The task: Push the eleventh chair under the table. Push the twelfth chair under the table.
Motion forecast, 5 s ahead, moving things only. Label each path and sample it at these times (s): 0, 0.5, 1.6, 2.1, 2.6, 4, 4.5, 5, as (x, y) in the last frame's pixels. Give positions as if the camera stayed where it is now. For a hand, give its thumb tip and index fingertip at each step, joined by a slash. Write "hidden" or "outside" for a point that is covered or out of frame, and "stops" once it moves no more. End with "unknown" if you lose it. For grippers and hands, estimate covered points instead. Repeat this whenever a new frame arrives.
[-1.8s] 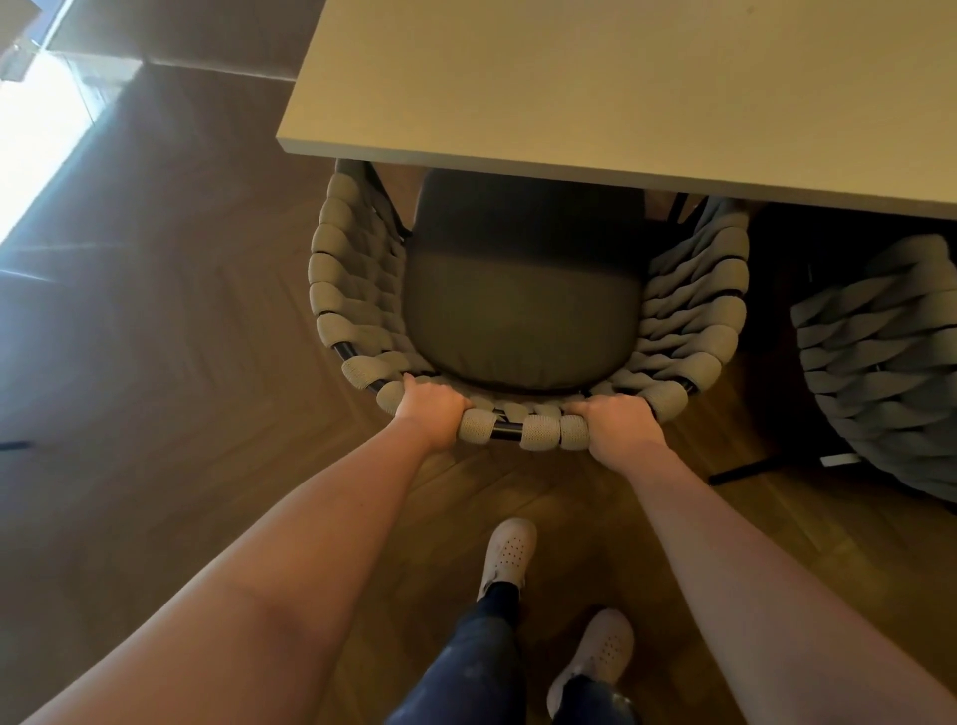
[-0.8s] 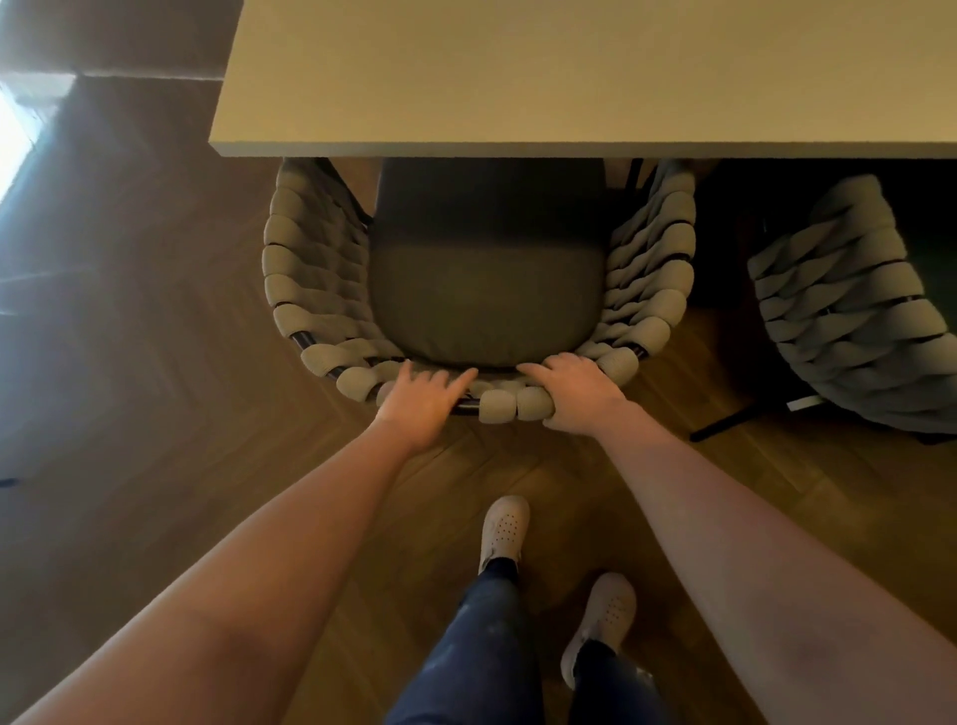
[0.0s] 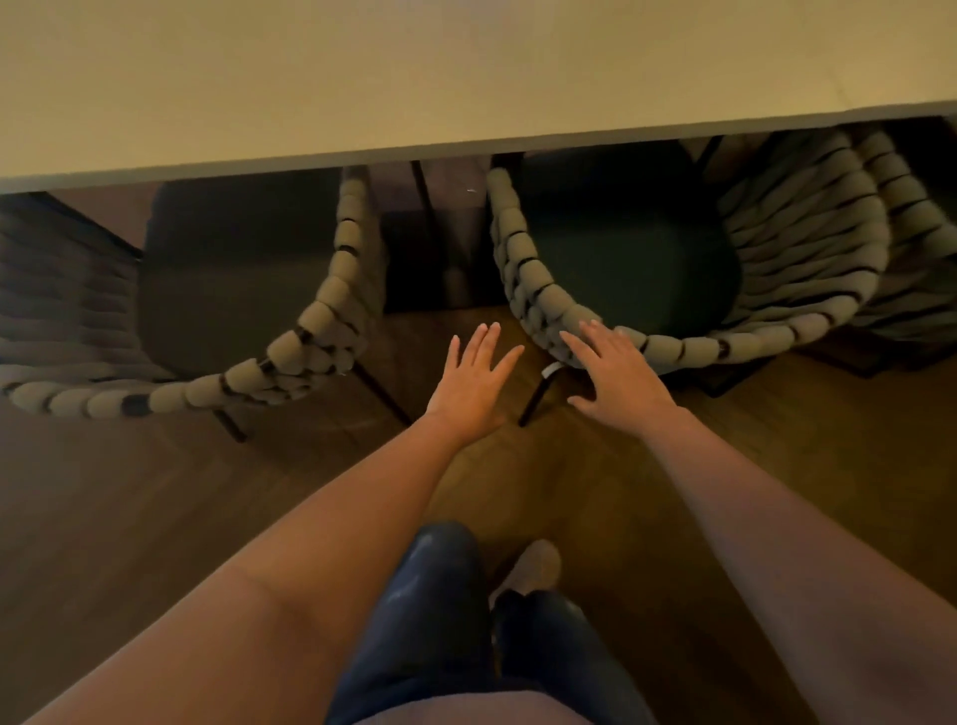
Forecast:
woven grey chair with green seat: (658, 262) (629, 267) (616, 293) (595, 305) (589, 280) (590, 267) stops
left hand: (507, 408)/(521, 339) (636, 369)/(650, 329) (668, 406)/(663, 394) (596, 426)/(596, 407) (566, 379)/(569, 367) (751, 383)/(727, 316) outside outside
right hand: (567, 395)/(564, 324) (729, 367)/(721, 301) (812, 361)/(765, 341) (751, 407)/(724, 393) (722, 366)/(696, 352) (798, 362)/(793, 298) outside outside

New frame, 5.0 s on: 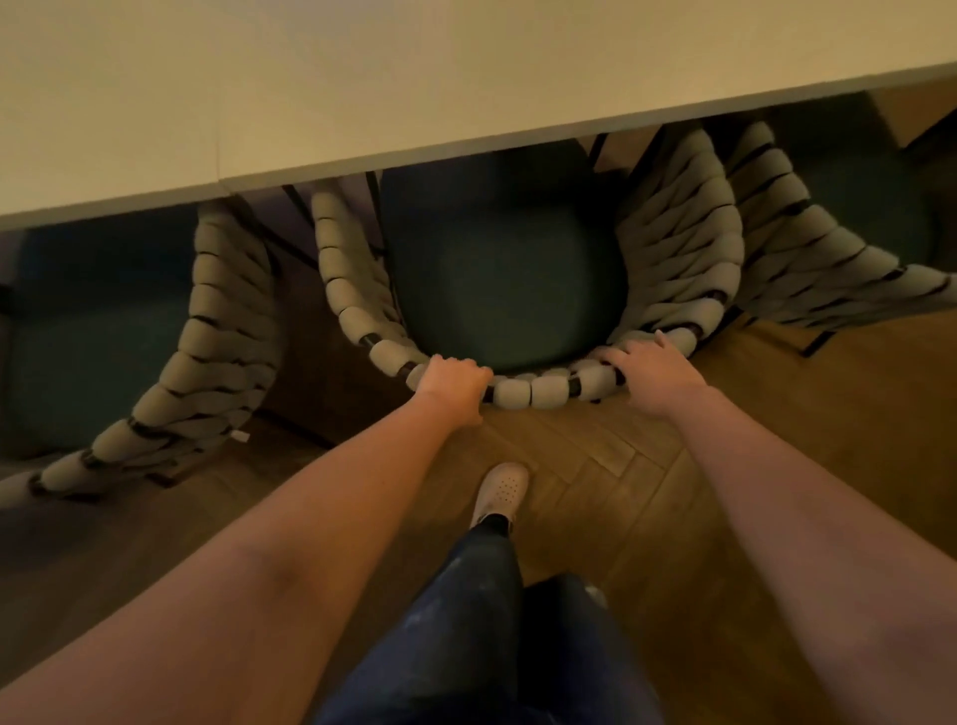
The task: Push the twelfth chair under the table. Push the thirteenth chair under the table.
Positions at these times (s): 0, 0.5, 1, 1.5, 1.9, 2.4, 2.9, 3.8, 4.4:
woven grey chair with green seat: (516, 272) (512, 282) (507, 316) (493, 305) (488, 285) (495, 281) (493, 283) (503, 235) (503, 235)
left hand: (480, 409)/(485, 379) (491, 417)/(494, 402) (497, 476)/(497, 458) (473, 452)/(475, 433) (449, 419)/(455, 400) (458, 402)/(458, 394) (458, 403)/(458, 391) (346, 596)/(320, 531) outside
right hand: (619, 392)/(593, 350) (650, 382)/(625, 367) (658, 423)/(631, 410) (630, 408)/(605, 391) (610, 384)/(587, 365) (610, 376)/(588, 357) (611, 372)/(588, 353) (424, 515)/(363, 477) outside

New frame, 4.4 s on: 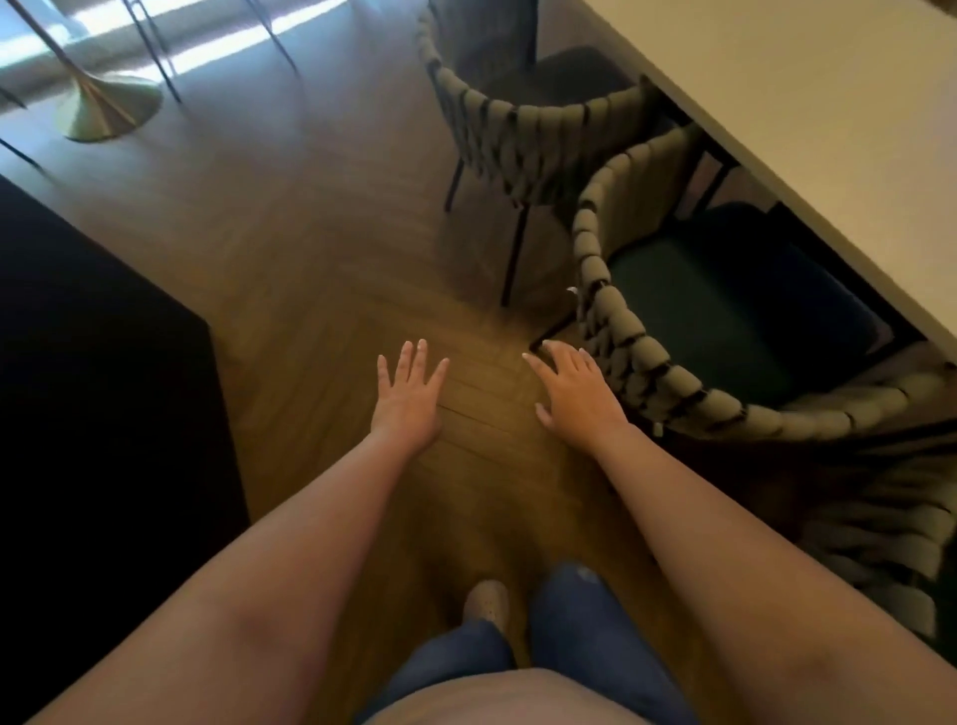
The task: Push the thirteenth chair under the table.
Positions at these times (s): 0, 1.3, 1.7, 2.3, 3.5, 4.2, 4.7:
left hand: (433, 408)/(444, 349) (270, 80)/(267, 52) (275, 13)/outside outside outside outside outside
right hand: (534, 401)/(527, 345) (341, 62)/(336, 42) (343, 2)/outside outside outside outside outside

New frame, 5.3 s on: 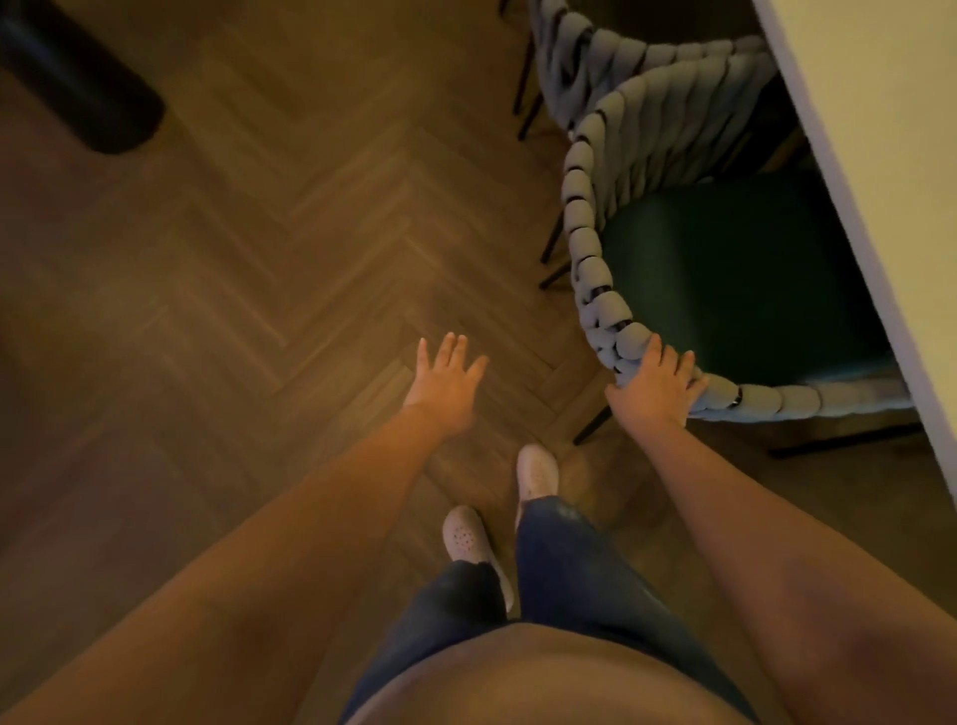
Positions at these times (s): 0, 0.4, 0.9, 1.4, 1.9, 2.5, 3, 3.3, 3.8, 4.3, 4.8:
woven grey chair with green seat: (718, 269) (718, 259) (705, 267) (692, 268) (689, 275) (671, 325) (690, 334) (704, 339) (714, 346) (716, 350) (714, 358)
left hand: (470, 405)/(482, 346) (535, 289)/(577, 234) (564, 229)/(606, 231) (570, 217)/(579, 226) (558, 215)/(568, 224) (534, 259)/(542, 266) (557, 261)/(572, 278) (577, 267)/(582, 281) (589, 274)/(595, 290) (587, 271)/(594, 284) (559, 234)/(616, 233)
right hand: (610, 383)/(657, 337) (589, 329)/(628, 323) (590, 315)/(614, 314) (590, 310)/(595, 313) (583, 308)/(589, 311) (547, 366)/(551, 368) (572, 370)/(573, 363) (590, 382)/(596, 373) (615, 394)/(616, 381) (614, 384)/(618, 376) (572, 302)/(628, 288)

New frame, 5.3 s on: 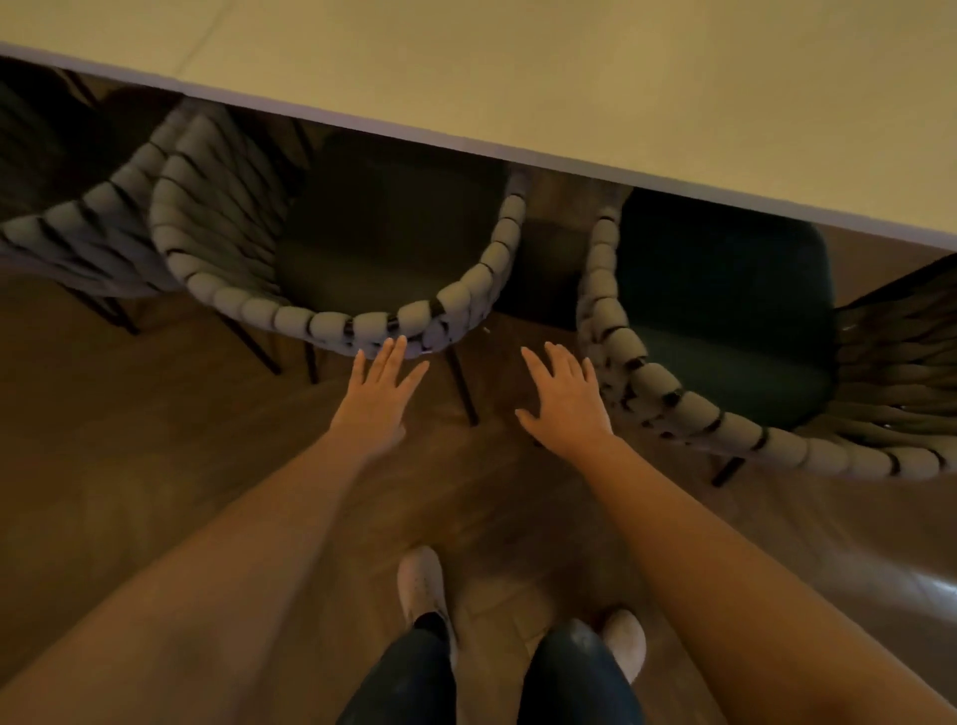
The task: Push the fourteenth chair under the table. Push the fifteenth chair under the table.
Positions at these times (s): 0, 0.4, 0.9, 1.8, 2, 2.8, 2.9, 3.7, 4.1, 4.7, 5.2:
woven grey chair with dark grey seat: (366, 239) (366, 239) (375, 249) (390, 256) (394, 254) (493, 285) stops
left hand: (406, 416)/(426, 352) (288, 359)/(305, 295) (261, 323)/(289, 302) (269, 315)/(295, 305) (274, 309)/(300, 299) (168, 298)/(194, 246) (114, 294)/(131, 236) outside outside outside outside
right hand: (518, 403)/(527, 340) (398, 356)/(397, 296) (383, 335)/(384, 323) (385, 350)/(386, 337) (394, 341)/(392, 330) (227, 296)/(242, 236) (168, 280)/(177, 218) outside outside outside outside

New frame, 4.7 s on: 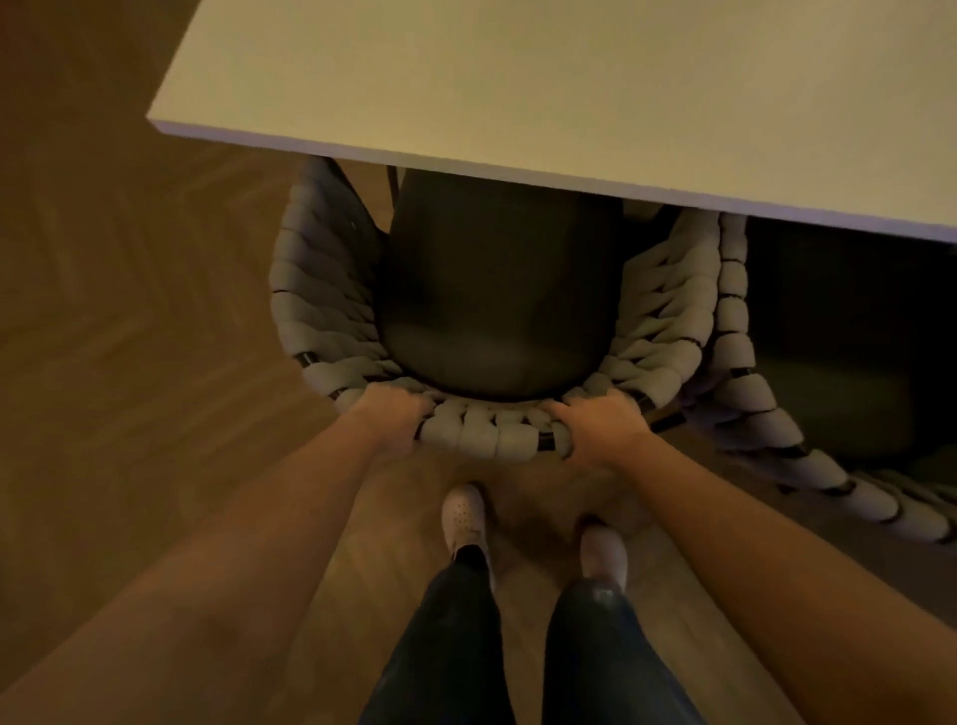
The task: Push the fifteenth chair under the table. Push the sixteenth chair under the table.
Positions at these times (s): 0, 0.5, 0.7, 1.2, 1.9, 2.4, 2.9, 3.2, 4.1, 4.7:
woven grey chair with dark grey seat: (496, 306) (468, 339) (452, 359) (424, 326) (412, 292) stops
left hand: (419, 436)/(437, 406) (404, 494)/(414, 473) (382, 514)/(392, 496) (325, 463)/(340, 449) (302, 402)/(327, 390) (305, 404)/(337, 382) (545, 438)/(563, 334) (816, 514)/(864, 429) (828, 552)/(825, 508) (827, 527)/(821, 492)
right hand: (557, 451)/(542, 397) (552, 486)/(542, 468) (533, 507)/(521, 491) (467, 472)/(459, 452) (442, 414)/(433, 396) (440, 414)/(435, 389) (572, 423)/(606, 346) (875, 506)/(910, 418) outside outside

